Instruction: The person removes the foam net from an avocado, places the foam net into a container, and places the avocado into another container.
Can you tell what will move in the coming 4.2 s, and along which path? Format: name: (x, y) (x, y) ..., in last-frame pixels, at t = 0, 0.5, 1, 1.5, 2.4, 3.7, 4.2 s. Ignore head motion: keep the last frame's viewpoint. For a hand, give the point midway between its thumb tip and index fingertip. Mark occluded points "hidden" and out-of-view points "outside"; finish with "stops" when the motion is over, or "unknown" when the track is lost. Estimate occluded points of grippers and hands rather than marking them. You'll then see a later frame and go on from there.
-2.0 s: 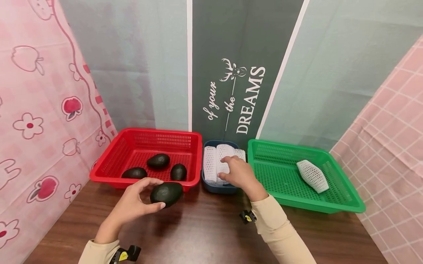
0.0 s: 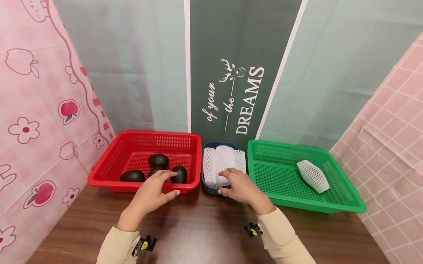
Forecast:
left hand: (180, 185) (190, 190) (200, 193) (210, 194) (224, 197) (243, 209) (247, 210)
right hand: (223, 184) (236, 184) (246, 181) (257, 178) (279, 166) (303, 156) (312, 160)

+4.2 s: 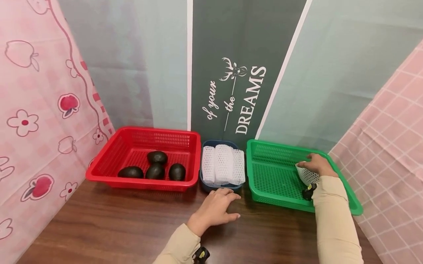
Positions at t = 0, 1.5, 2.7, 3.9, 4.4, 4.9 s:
dark green avocado: hidden hidden (305, 170) (282, 176) (268, 178) (256, 180)
white foam net: (308, 175) hidden (306, 170) (282, 176) (268, 177) (256, 179)
left hand: (245, 209) (246, 211) (240, 202) (217, 197) (207, 195) (197, 194)

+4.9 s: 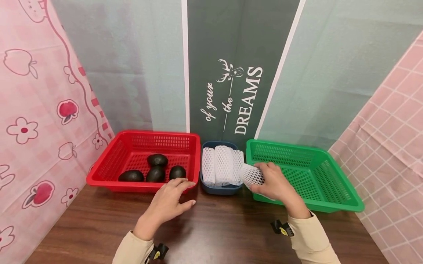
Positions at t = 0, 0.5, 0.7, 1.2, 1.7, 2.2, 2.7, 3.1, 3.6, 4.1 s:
dark green avocado: (255, 179) (246, 182) (241, 185) (231, 193) (223, 201) (216, 206) (215, 206) (216, 207) (217, 206) (218, 202)
white foam net: (253, 177) (243, 181) (238, 184) (229, 192) (220, 200) (213, 205) (211, 206) (213, 207) (215, 206) (217, 202)
left hand: (198, 195) (195, 198) (195, 201) (194, 206) (189, 209) (187, 210) (187, 211) (190, 209) (195, 209) (199, 201)
right hand: (258, 177) (248, 181) (244, 184) (235, 194) (226, 202) (219, 207) (217, 208) (221, 206) (224, 208) (230, 206)

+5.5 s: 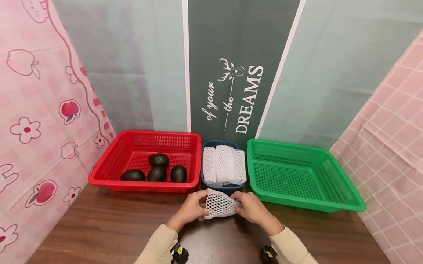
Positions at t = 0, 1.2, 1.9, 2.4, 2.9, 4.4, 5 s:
dark green avocado: (216, 204) (214, 207) (214, 205) (214, 205) (212, 206) (197, 206) (192, 203)
white foam net: (221, 205) (224, 207) (224, 207) (224, 206) (222, 208) (231, 202) (238, 180)
left hand: (215, 208) (211, 209) (211, 207) (216, 207) (217, 207) (202, 209) (197, 205)
right hand: (238, 206) (243, 209) (242, 208) (232, 204) (231, 207) (245, 203) (248, 171)

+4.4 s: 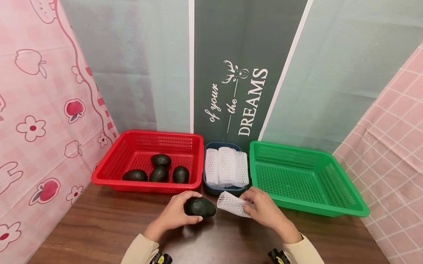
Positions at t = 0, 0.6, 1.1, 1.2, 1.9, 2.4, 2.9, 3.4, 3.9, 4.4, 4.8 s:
dark green avocado: (200, 208) (195, 205) (191, 200) (189, 200) (183, 196) (178, 192) (179, 194) (162, 228) (162, 228) (160, 224) (159, 222)
white foam net: (234, 205) (242, 183) (237, 160) (237, 160) (241, 163) stops
left hand: (205, 210) (200, 207) (195, 202) (194, 202) (187, 198) (181, 195) (176, 184) (178, 188) (176, 200) (174, 219) (169, 224)
right hand: (247, 205) (251, 174) (251, 157) (250, 156) (256, 159) (255, 162) (243, 167) (233, 174) (230, 179) (222, 193) (214, 202)

